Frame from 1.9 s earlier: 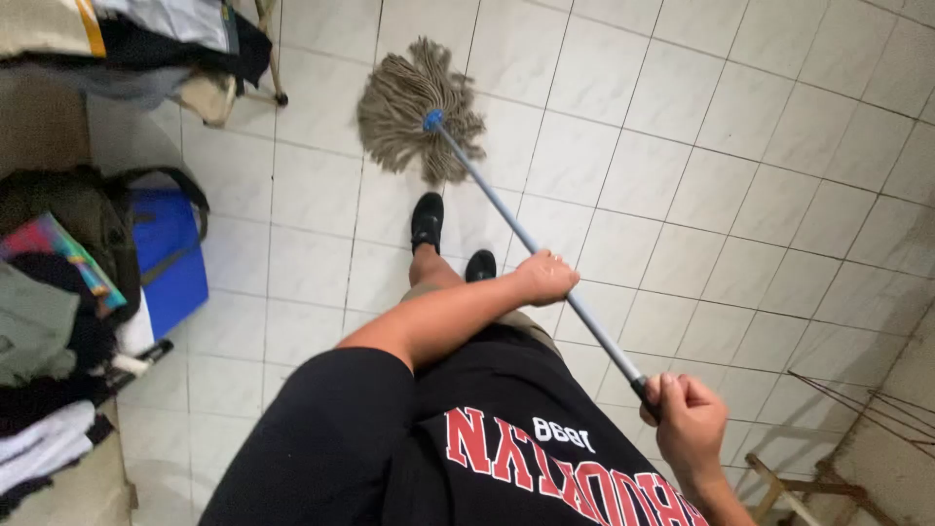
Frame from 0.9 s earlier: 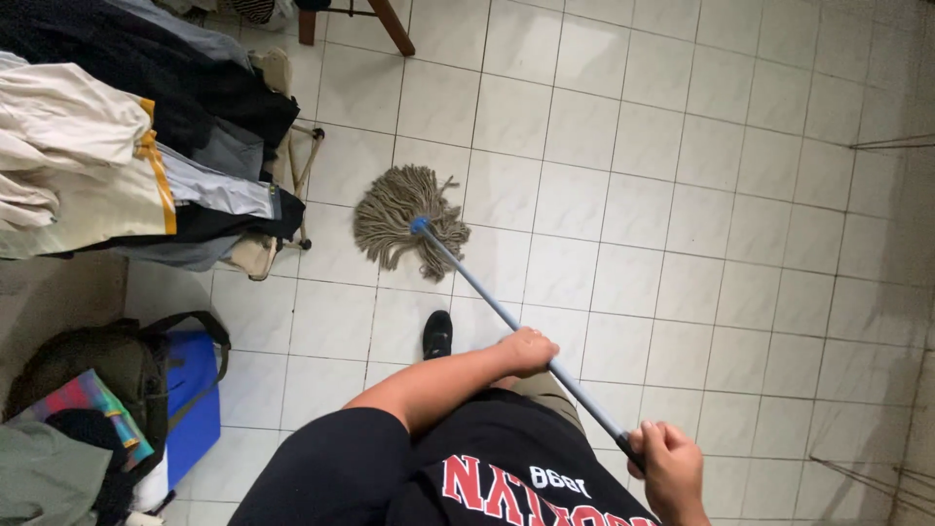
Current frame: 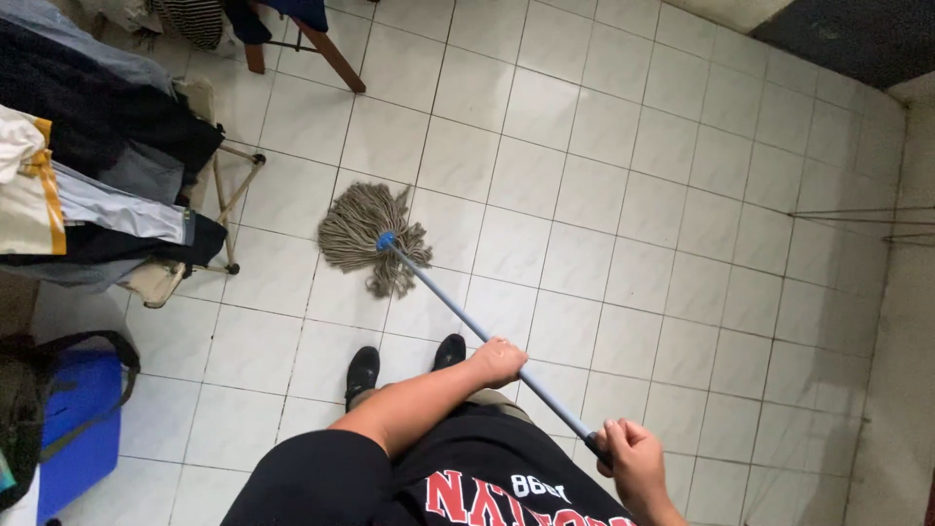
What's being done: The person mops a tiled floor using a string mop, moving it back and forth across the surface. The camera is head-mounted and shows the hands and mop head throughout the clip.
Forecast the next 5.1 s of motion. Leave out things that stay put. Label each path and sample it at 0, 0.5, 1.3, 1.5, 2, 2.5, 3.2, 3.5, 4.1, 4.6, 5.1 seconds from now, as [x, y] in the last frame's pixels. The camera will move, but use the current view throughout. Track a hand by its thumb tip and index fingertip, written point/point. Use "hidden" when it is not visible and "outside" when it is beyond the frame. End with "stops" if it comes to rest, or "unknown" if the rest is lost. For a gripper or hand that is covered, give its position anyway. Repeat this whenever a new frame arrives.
string mop with blue-grey handle: [386, 243] [316, 215] [314, 186] [300, 178] [353, 213] [307, 169] [291, 188] [333, 213] [427, 250] [325, 241] [481, 240]
left hand: [520, 376]/[516, 367] [451, 316]/[449, 309] [431, 302]/[433, 295] [419, 299]/[419, 299] [466, 347]/[464, 348] [429, 297]/[426, 298] [409, 288]/[408, 279] [467, 315]/[468, 313] [551, 328]/[542, 325] [457, 308]/[453, 306] [598, 333]/[591, 333]
right hand: [610, 415]/[617, 447] [522, 347]/[521, 366] [493, 351]/[494, 365] [485, 346]/[486, 362] [535, 409]/[535, 435] [478, 342]/[481, 362] [465, 315]/[477, 334] [546, 350]/[546, 363] [658, 359]/[652, 389] [568, 320]/[570, 353] [731, 414]/[721, 447]

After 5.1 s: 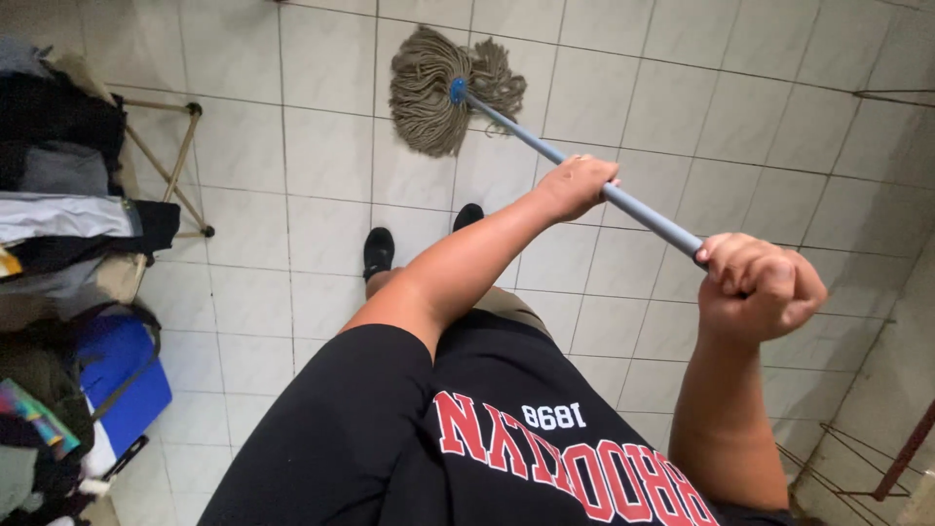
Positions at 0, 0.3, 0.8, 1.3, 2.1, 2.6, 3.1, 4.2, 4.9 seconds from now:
string mop with blue-grey handle: [459, 91] [366, 116] [254, 109] [344, 130] [333, 150] [194, 193] [367, 163] [423, 111] [370, 46]
left hand: [613, 187]/[605, 188] [531, 186]/[522, 182] [442, 187]/[440, 183] [528, 185]/[519, 185] [526, 214]/[518, 213] [392, 216]/[392, 216] [552, 223]/[556, 213] [567, 216]/[564, 213] [514, 182]/[508, 173]
right hand: [767, 259]/[750, 297] [657, 205]/[645, 248] [545, 192]/[538, 221] [659, 190]/[652, 235] [633, 258]/[628, 298] [473, 207]/[485, 231] [694, 241]/[700, 273] [702, 281]/[693, 305] [625, 206]/[617, 240]

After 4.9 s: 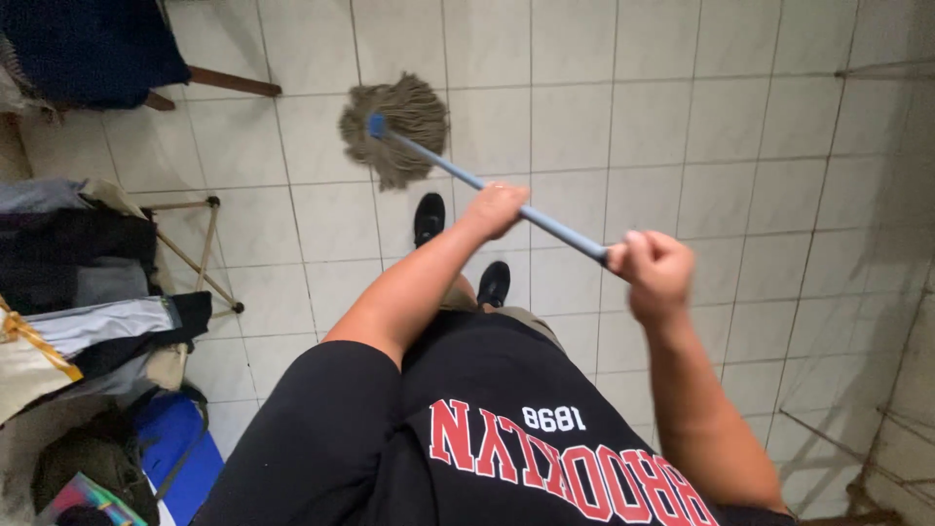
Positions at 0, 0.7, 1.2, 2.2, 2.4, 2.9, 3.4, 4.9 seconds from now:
string mop with blue-grey handle: [378, 127] [477, 49] [318, 11] outside [399, 39] [411, 9] [415, 5] outside
left hand: [525, 214]/[518, 207] [591, 194]/[596, 183] [481, 142]/[478, 133] [446, 123]/[448, 126] [539, 178]/[550, 178] [522, 145]/[519, 150] [525, 177]/[522, 182] [454, 136]/[455, 135]
right hand: [632, 232]/[631, 264] [688, 227]/[678, 275] [564, 137]/[560, 174] [522, 146]/[521, 174] [657, 196]/[655, 225] [620, 166]/[621, 206] [612, 230]/[614, 260] [520, 207]/[524, 220]

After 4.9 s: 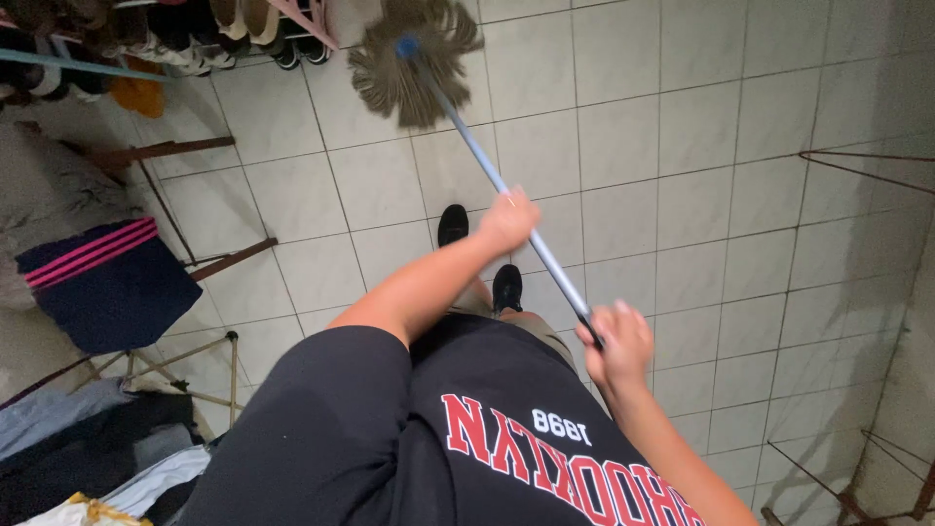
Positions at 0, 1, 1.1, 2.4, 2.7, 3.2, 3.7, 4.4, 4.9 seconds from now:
string mop with blue-grey handle: [408, 50] [409, 66] [404, 84] [535, 154] [518, 102] [505, 47] [535, 37] [581, 101] [554, 114]
left hand: [524, 220]/[525, 220] [509, 179]/[508, 186] [500, 186]/[496, 183] [624, 363]/[623, 350] [596, 305]/[589, 298] [553, 273]/[570, 263] [572, 264]/[571, 259] [609, 340]/[608, 335] [587, 303]/[597, 290]
right hand: [616, 305]/[623, 320] [567, 275]/[564, 249] [558, 275]/[553, 245] [697, 460]/[682, 423] [643, 393]/[640, 363] [623, 366]/[619, 336] [597, 348]/[600, 318] [639, 433]/[646, 398] [630, 392]/[627, 363]

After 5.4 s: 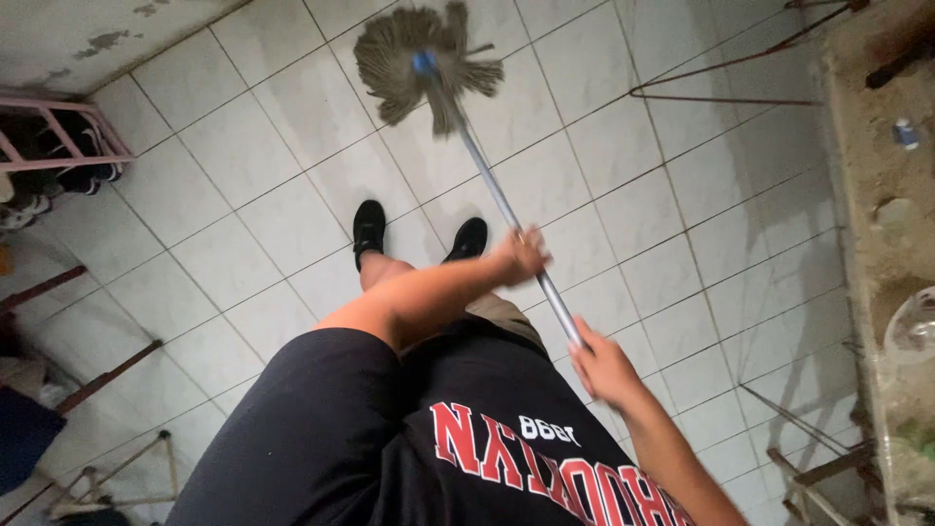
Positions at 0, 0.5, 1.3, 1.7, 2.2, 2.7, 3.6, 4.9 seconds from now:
string mop with blue-grey handle: [424, 64] [453, 0] outside [479, 61] [475, 10] [504, 73] [559, 55] [630, 57]
left hand: [535, 271]/[545, 256] [518, 228]/[543, 211] [505, 172]/[515, 164] [512, 315]/[512, 307] [489, 242]/[492, 232] [532, 314]/[530, 307] [561, 301]/[573, 295] [610, 296]/[610, 291]
right hand: [575, 345]/[572, 319] [560, 308]/[558, 287] [523, 233]/[530, 215] [528, 393]/[539, 360] [504, 310]/[513, 287] [554, 395]/[562, 378] [595, 405]/[601, 376] [645, 374]/[649, 351]

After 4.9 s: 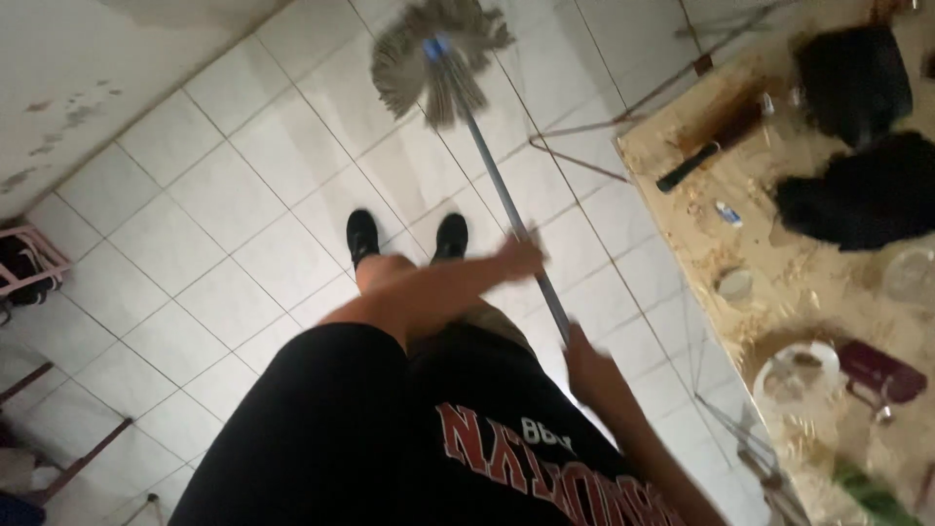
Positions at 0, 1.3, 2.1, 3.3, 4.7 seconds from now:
string mop with blue-grey handle: [435, 50] [274, 102] [261, 115] [245, 184] [194, 272]
left hand: [537, 272]/[536, 266] [497, 232]/[503, 217] [462, 222]/[455, 213] [469, 284]/[466, 274] [397, 256]/[391, 252]
right hand: [558, 348]/[563, 321] [519, 309]/[518, 280] [492, 283]/[489, 258] [456, 351]/[458, 319] [389, 306]/[387, 285]

